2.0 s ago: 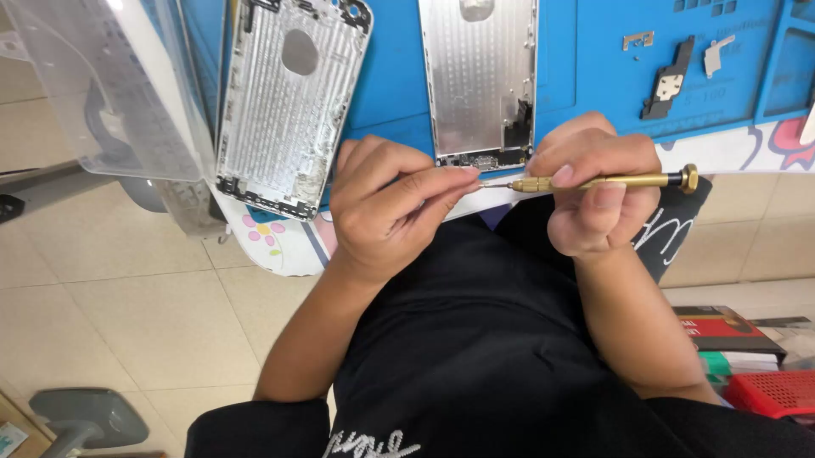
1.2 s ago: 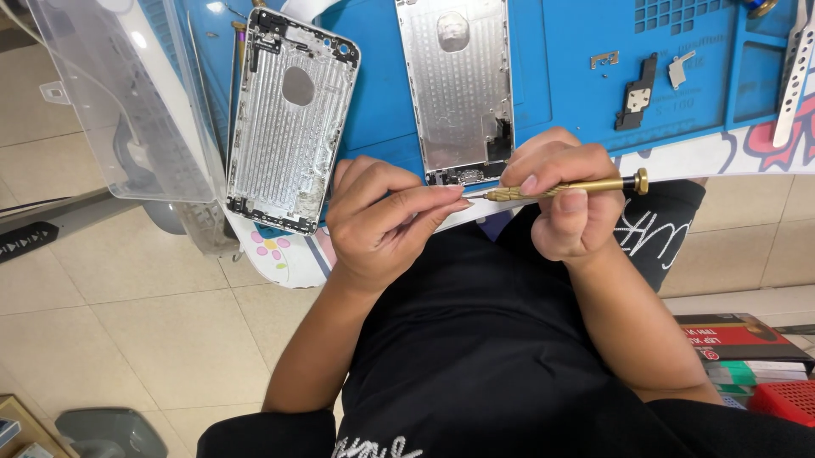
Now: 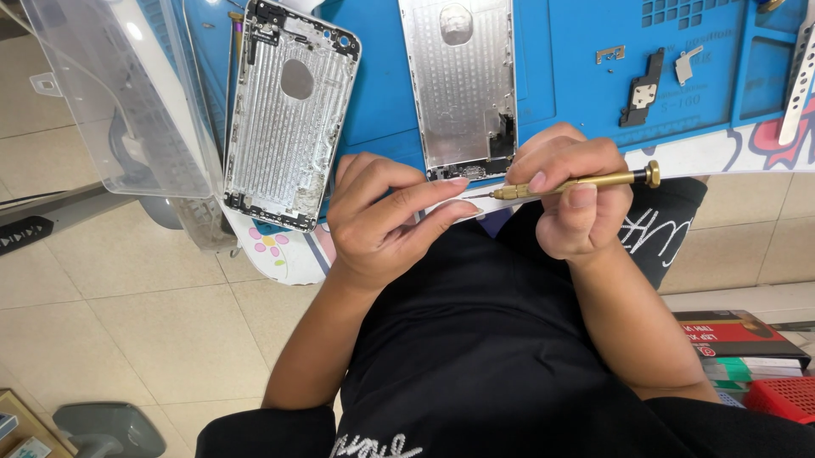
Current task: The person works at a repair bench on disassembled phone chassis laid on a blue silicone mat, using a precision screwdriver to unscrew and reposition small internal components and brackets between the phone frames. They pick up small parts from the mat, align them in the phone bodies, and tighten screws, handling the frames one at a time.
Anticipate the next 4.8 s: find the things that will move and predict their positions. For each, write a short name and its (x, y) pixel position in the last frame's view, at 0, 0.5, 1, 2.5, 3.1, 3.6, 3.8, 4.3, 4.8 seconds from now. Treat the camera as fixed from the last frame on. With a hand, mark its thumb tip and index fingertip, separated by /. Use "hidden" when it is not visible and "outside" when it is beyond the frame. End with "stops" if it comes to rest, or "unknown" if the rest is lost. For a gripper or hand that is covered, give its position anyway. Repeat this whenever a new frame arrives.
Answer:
gold precision screwdriver: (570, 183) (571, 184) (588, 180) (533, 188) (520, 205) (505, 225) (498, 226) (489, 226) (492, 208)
left hand: (475, 212)/(457, 186) (472, 204)/(454, 193) (461, 206)/(441, 181) (446, 187)/(448, 176) (448, 187)/(447, 176) (446, 193)/(447, 181) stops
right hand: (577, 186)/(547, 176) (574, 184)/(547, 176) (603, 186)/(576, 165) (499, 194)/(508, 171) (470, 197)/(491, 186) (461, 214)/(460, 194) (459, 216)/(484, 194) (478, 223)/(479, 213) (498, 214)/(501, 208)

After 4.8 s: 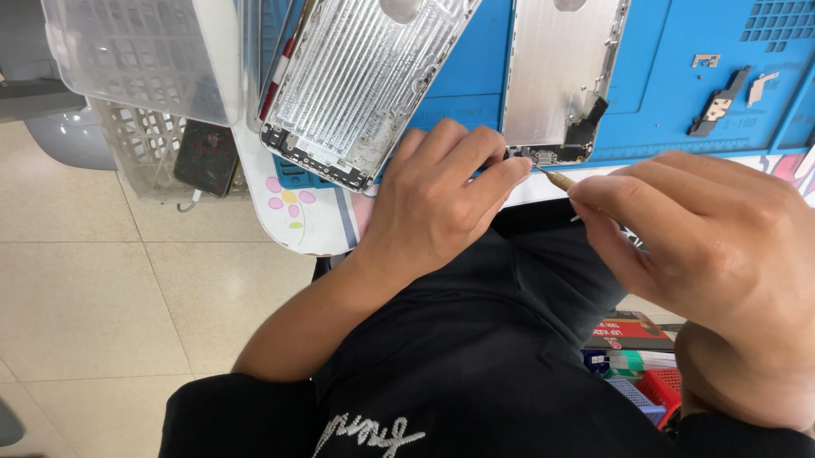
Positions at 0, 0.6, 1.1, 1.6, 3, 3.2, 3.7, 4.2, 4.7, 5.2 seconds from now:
gold precision screwdriver: (579, 195) (551, 185) (653, 216) (781, 161) (708, 150) (702, 139) (745, 146) (670, 157) (647, 174) (672, 186)
left hand: (514, 174)/(525, 164) (517, 179)/(527, 162) (521, 182)/(529, 164) (517, 191)/(530, 152) (546, 195)/(571, 171) (549, 194)/(572, 167) (571, 193)/(585, 163) (561, 182)/(569, 158) (544, 179)/(567, 156) (557, 205)/(565, 170)
right hand: (582, 202)/(595, 196) (553, 215)/(582, 213) (621, 218)/(638, 194) (794, 168)/(795, 170) (725, 150)/(710, 141) (721, 136)/(707, 128) (783, 141)/(746, 130) (707, 159)/(662, 138) (641, 173)/(635, 162) (654, 186)/(652, 175)

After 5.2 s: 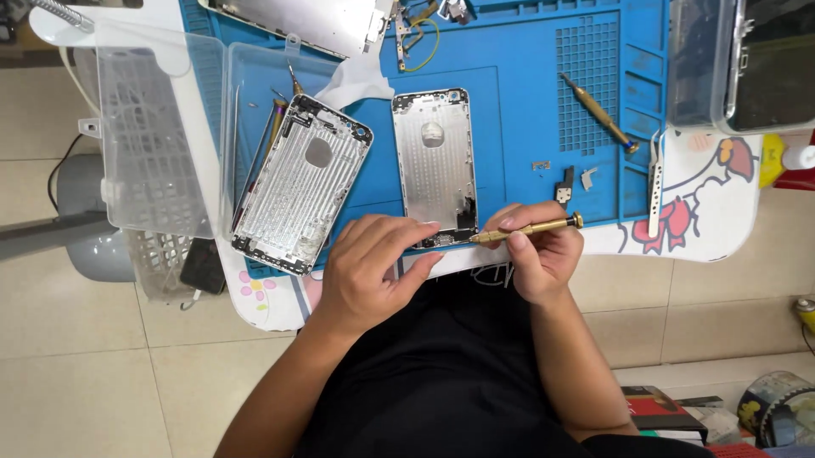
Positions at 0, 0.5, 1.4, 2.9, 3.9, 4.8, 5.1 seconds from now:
gold precision screwdriver: (523, 230) (515, 233) (509, 271) (508, 255) (506, 253) (510, 234) (503, 237)
left hand: (440, 252)/(433, 228) (439, 258)/(428, 246) (440, 268)/(433, 267) (438, 262)/(432, 259) (435, 261)/(428, 256) (438, 245)/(436, 230) (437, 246)/(433, 229)
right hand: (511, 232)/(510, 224) (501, 235)/(499, 229) (495, 273)/(496, 265) (493, 257)/(492, 247) (489, 253)/(490, 245) (500, 241)/(494, 226) (490, 242)/(486, 229)

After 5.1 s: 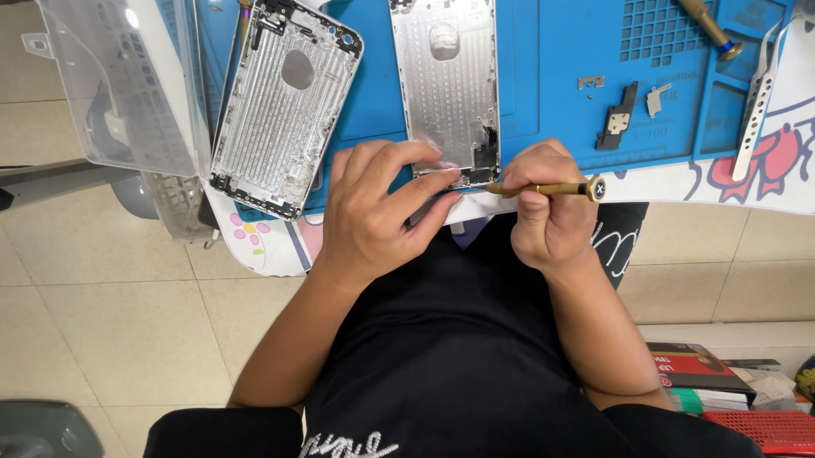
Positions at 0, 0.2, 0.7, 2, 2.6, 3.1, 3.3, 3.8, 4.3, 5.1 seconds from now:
gold precision screwdriver: (537, 188) (535, 192) (523, 203) (487, 215) (483, 226) (475, 215) (470, 218) (478, 223) (601, 203) (604, 104)
left hand: (455, 196)/(451, 176) (456, 197)/(450, 175) (454, 198)/(447, 175) (444, 203)/(438, 180) (445, 205)/(439, 183) (446, 206)/(439, 183) (445, 206)/(439, 184) (445, 207)/(440, 185) (449, 204)/(448, 180) (450, 198)/(442, 140)
right hand: (520, 194)/(517, 178) (512, 193)/(509, 177) (497, 200)/(501, 181) (489, 240)/(519, 231) (464, 240)/(509, 233) (501, 240)/(508, 236) (476, 238)/(510, 246) (474, 225)/(505, 239) (598, 218)/(591, 198) (599, 143)/(595, 114)

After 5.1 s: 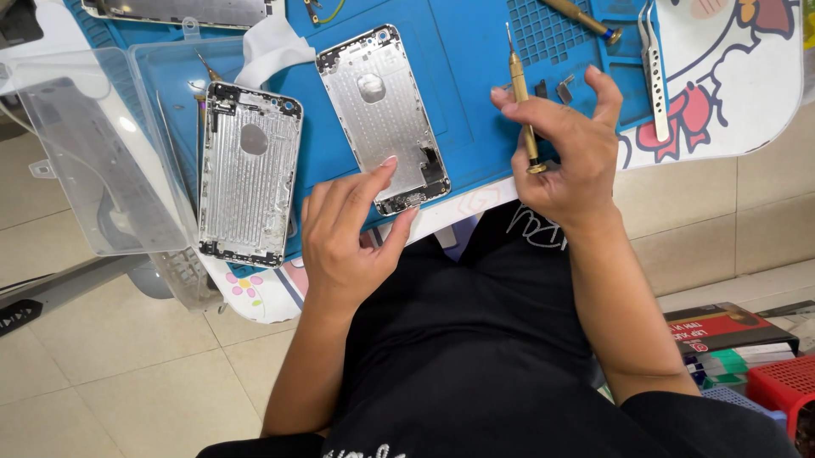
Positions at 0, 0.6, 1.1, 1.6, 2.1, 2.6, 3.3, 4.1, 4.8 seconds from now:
gold precision screwdriver: (522, 99) (567, 100) (583, 133) (578, 127) (578, 125) (577, 125) (508, 165) (485, 189) (487, 186)
left hand: (414, 210)/(391, 162) (413, 207)/(380, 151) (409, 203)/(380, 151) (411, 201)/(389, 160) (411, 200)/(392, 160) (410, 202)/(390, 162) (421, 212)/(395, 174) (418, 206)/(403, 196) (419, 208)/(403, 205)
right hand: (531, 131)/(515, 110) (557, 126)/(564, 106) (610, 148)/(586, 126) (597, 131)/(567, 122) (594, 127)/(566, 120) (598, 126)/(566, 120) (538, 168)/(508, 159) (514, 183)/(477, 188) (514, 178)/(478, 184)

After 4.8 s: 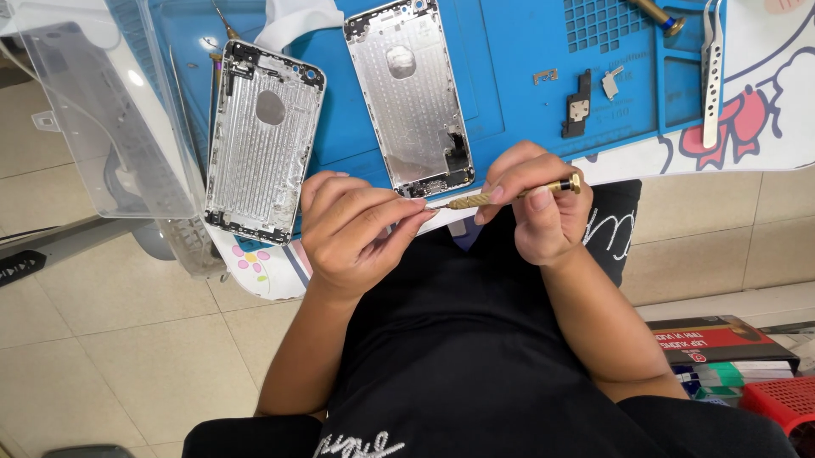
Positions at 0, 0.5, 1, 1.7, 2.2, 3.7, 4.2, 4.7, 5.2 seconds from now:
gold precision screwdriver: (509, 195) (510, 195) (508, 195) (515, 190) (513, 193) (485, 207) (455, 235) (462, 209) (462, 216)
left hand: (433, 209)/(417, 204) (434, 209)/(419, 202) (435, 211)/(421, 204) (435, 208)/(421, 186) (408, 192)/(383, 160) (428, 202)/(421, 185) (429, 206)/(425, 185) (428, 206)/(423, 187) (424, 207)/(417, 187)
right hand: (541, 190)/(500, 191) (539, 191)/(500, 189) (538, 190)/(499, 188) (538, 205)/(514, 184) (532, 210)/(509, 188) (476, 214)/(474, 197) (430, 240)/(427, 214) (456, 219)/(468, 212) (442, 229)/(472, 204)

